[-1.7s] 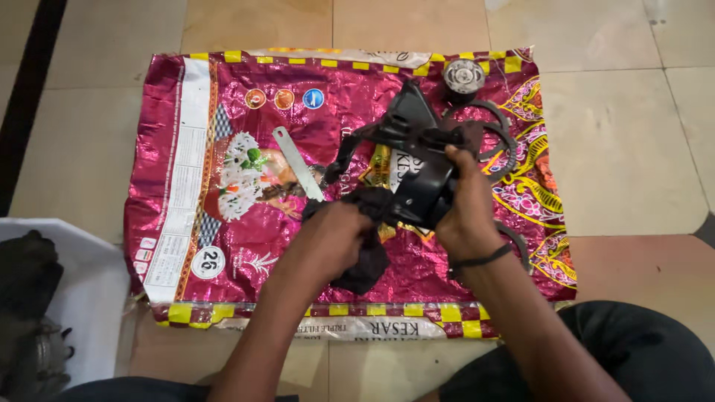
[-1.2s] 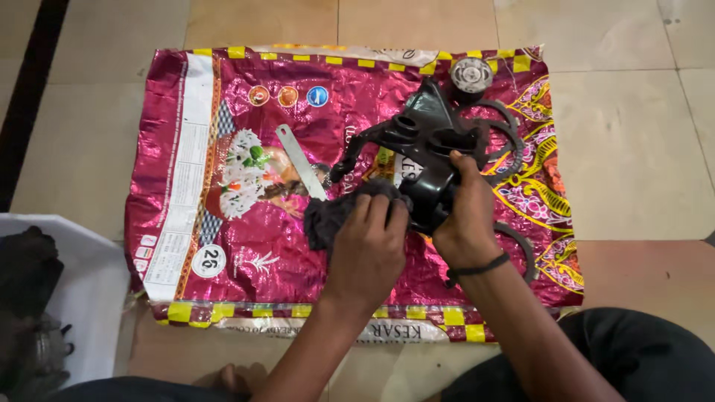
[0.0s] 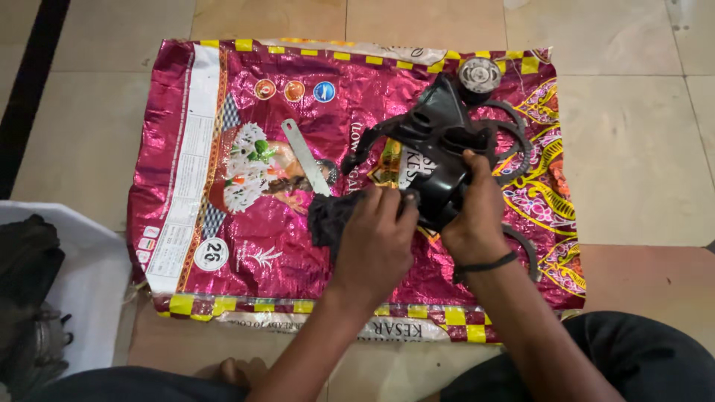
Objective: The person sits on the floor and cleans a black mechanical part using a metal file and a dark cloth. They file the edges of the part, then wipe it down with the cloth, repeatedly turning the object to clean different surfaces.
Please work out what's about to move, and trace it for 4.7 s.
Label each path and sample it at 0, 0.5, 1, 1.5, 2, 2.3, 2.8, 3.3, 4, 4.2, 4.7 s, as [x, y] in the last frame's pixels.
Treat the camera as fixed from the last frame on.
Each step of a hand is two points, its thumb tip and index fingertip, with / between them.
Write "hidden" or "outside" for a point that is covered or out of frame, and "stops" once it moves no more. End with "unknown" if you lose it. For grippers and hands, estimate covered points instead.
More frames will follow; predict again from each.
black plastic mechanical housing: [442, 145] [431, 150] [434, 149] [435, 151] [426, 154] [423, 151] [418, 151] [441, 145] [444, 144] [457, 136] [450, 131]
dark grey cloth: [334, 219] [334, 216] [338, 222] [329, 222] [373, 244] [378, 252] [383, 245] [372, 241] [350, 220] [373, 236] [404, 251]
flat metal file: [305, 157] [305, 157] [305, 157] [305, 157] [305, 157] [305, 157] [305, 157] [305, 157] [305, 157] [305, 157] [313, 144]
left hand: [401, 224]/[411, 197] [394, 238]/[412, 232] [419, 222]/[419, 215] [398, 210]/[387, 211] [369, 190]/[362, 184] [396, 214]/[384, 204] [383, 206]/[382, 212] [367, 189]/[363, 184] [416, 247]/[420, 238] [443, 306]/[443, 292] [339, 172]/[316, 175]
right hand: [467, 154]/[452, 152] [461, 153]/[447, 153] [463, 150]/[446, 151] [452, 158]/[435, 158] [453, 158]/[437, 156] [451, 157]/[435, 157] [438, 158]/[422, 166] [470, 151]/[453, 147] [465, 147]/[446, 148] [487, 145]/[468, 143] [471, 154]/[462, 176]

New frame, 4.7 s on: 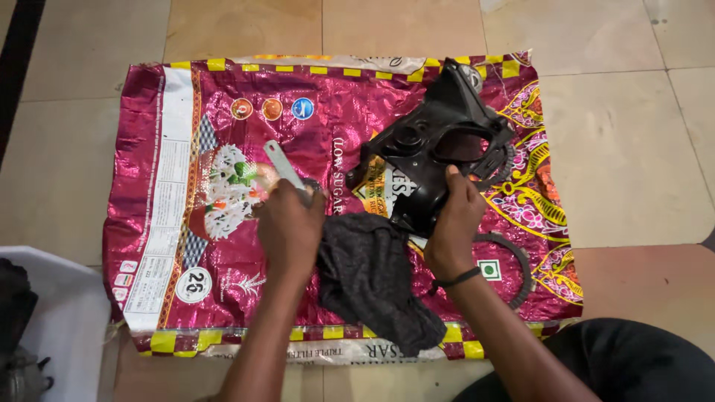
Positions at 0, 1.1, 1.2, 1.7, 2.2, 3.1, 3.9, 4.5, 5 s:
black plastic mechanical housing: [431, 147] [439, 150] [439, 146] [440, 148] [436, 142] [427, 146] [457, 153] [426, 145] [409, 156]
dark grey cloth: [371, 277] [371, 277] [371, 277] [371, 277] [371, 277] [371, 277] [339, 286] [315, 323] [315, 323]
flat metal file: [287, 173] [360, 187] [363, 188] [391, 190] [363, 202] [381, 242] [339, 351] [367, 235] [334, 224]
left hand: [322, 194]/[298, 198] [380, 213]/[381, 206] [382, 213]/[383, 208] [391, 213]/[390, 202] [375, 208]/[379, 212] [389, 228]/[389, 234] [356, 312]/[351, 315] [396, 233]/[393, 226] [365, 224]/[360, 216]
right hand: [454, 169]/[446, 192] [464, 174]/[453, 185] [464, 175]/[452, 184] [465, 177]/[452, 187] [459, 172]/[445, 182] [451, 168]/[434, 176] [480, 175]/[467, 173] [457, 163]/[446, 168] [442, 169]/[434, 173]

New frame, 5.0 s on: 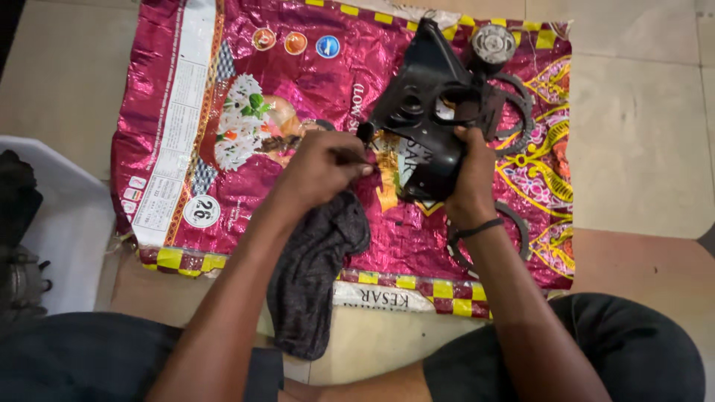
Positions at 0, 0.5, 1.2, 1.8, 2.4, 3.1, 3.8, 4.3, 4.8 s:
flat metal file: [352, 160] [376, 169] [375, 176] [381, 172] [353, 145] [377, 178] hidden hidden hidden
left hand: [377, 173]/[372, 164] [393, 185]/[387, 175] [396, 186]/[392, 174] [399, 186]/[396, 173] [369, 149]/[372, 145] [370, 194]/[358, 199] [383, 204]/[393, 185] [380, 210]/[381, 192] [380, 201]/[386, 182]

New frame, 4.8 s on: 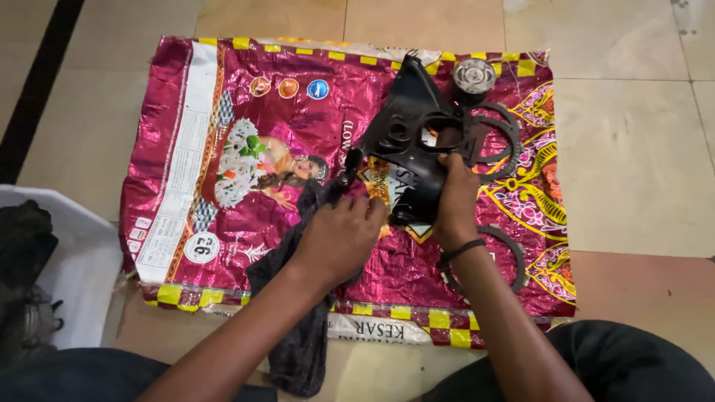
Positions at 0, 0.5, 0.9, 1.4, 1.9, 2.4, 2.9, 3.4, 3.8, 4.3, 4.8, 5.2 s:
flat metal file: hidden [388, 204] [387, 209] [386, 206] [386, 206] [385, 206] [376, 198] [366, 189] [383, 201] stops
left hand: [367, 227]/[372, 208] [369, 234]/[371, 202] [366, 237]/[369, 208] [372, 238]/[367, 208] [370, 237]/[364, 213] [367, 235]/[367, 220] [361, 216]/[362, 210] [347, 202]/[353, 197] [357, 213]/[369, 206] [347, 209]/[349, 192] [363, 213]/[368, 198] [343, 210]/[354, 205]

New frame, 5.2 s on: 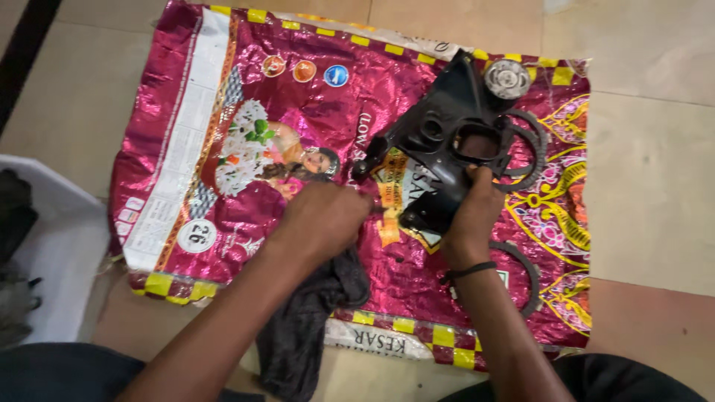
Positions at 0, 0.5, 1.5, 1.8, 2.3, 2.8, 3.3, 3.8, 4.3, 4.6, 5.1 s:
flat metal file: [401, 207] [403, 209] [350, 221] [402, 210] [332, 230] [338, 222] [387, 205] [415, 260] [412, 250] [410, 246] [407, 244]
left hand: [355, 214]/[367, 209] [377, 218]/[385, 208] [404, 235]/[407, 217] [384, 220]/[386, 203] [394, 227]/[393, 211] [399, 231]/[398, 215] [372, 232]/[371, 213] [413, 245]/[425, 251] [410, 230]/[419, 236] stops

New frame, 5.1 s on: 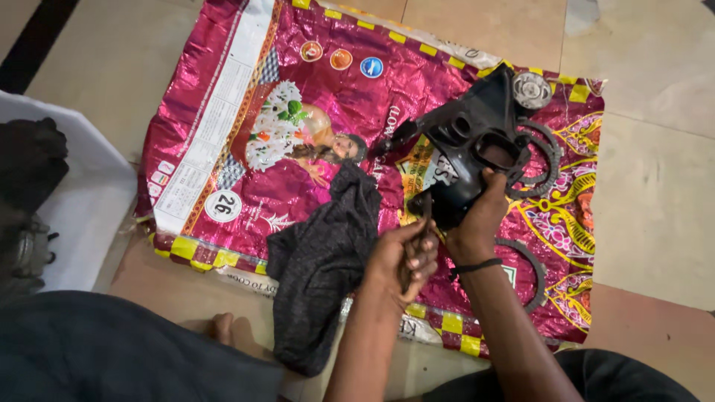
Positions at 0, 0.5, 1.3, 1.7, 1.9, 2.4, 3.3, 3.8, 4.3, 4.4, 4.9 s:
flat metal file: [419, 239] [425, 234] [426, 242] [407, 204] [408, 200] [410, 191] hidden hidden hidden hidden [421, 171]
left hand: [420, 224]/[428, 229] [421, 224]/[429, 231] [414, 217]/[426, 221] [402, 207]/[407, 195] [392, 202]/[402, 199] [387, 190]/[400, 189] [386, 186]/[396, 167] [402, 201]/[410, 184] [401, 196]/[412, 179] [403, 191]/[413, 175] [396, 196]/[406, 166]

